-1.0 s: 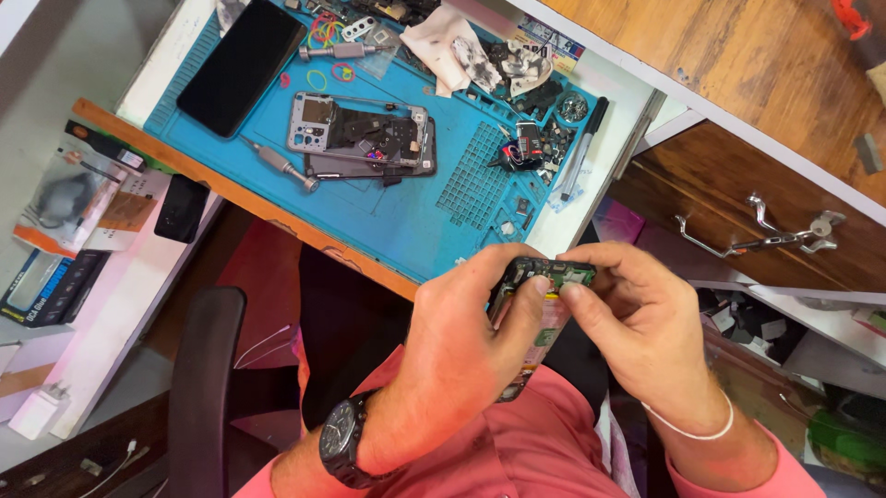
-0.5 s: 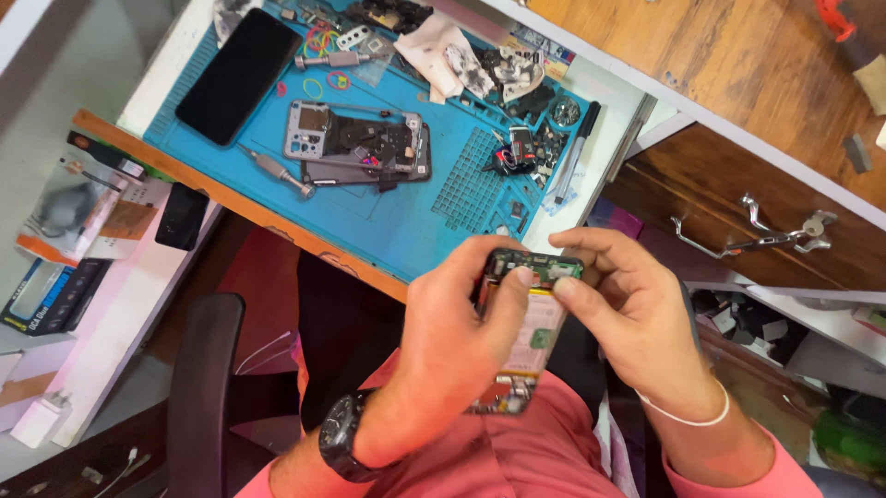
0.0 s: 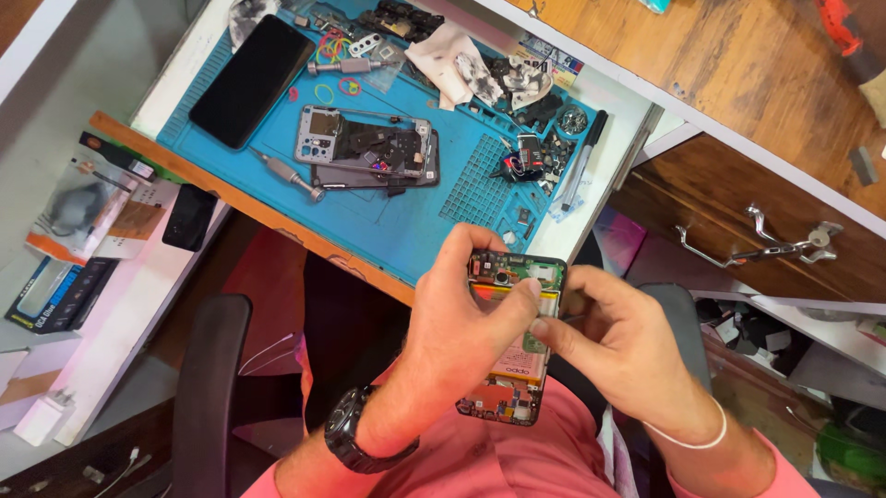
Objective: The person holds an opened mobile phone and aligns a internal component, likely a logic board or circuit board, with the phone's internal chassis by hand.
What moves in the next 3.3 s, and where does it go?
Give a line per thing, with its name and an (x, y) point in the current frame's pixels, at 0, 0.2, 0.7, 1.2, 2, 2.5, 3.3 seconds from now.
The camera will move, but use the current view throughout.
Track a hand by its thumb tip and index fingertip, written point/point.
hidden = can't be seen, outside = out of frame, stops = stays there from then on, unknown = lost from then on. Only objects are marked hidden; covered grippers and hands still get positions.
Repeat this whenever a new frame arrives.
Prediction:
opened phone with exposed battery: (509, 338) (515, 338) (517, 324) (517, 252) (512, 307) (505, 303) (517, 308)
left hand: (529, 285)/(497, 258) (527, 280)/(499, 253) (478, 251)/(491, 240) (439, 284)/(424, 251) (512, 262)/(504, 278) (503, 260)/(488, 275) (518, 272)/(487, 290)
right hand: (544, 329)/(539, 293) (542, 323)/(537, 288) (545, 291)/(533, 261) (573, 262)/(587, 195) (586, 256)/(557, 247) (560, 278)/(543, 261) (544, 279)/(545, 274)

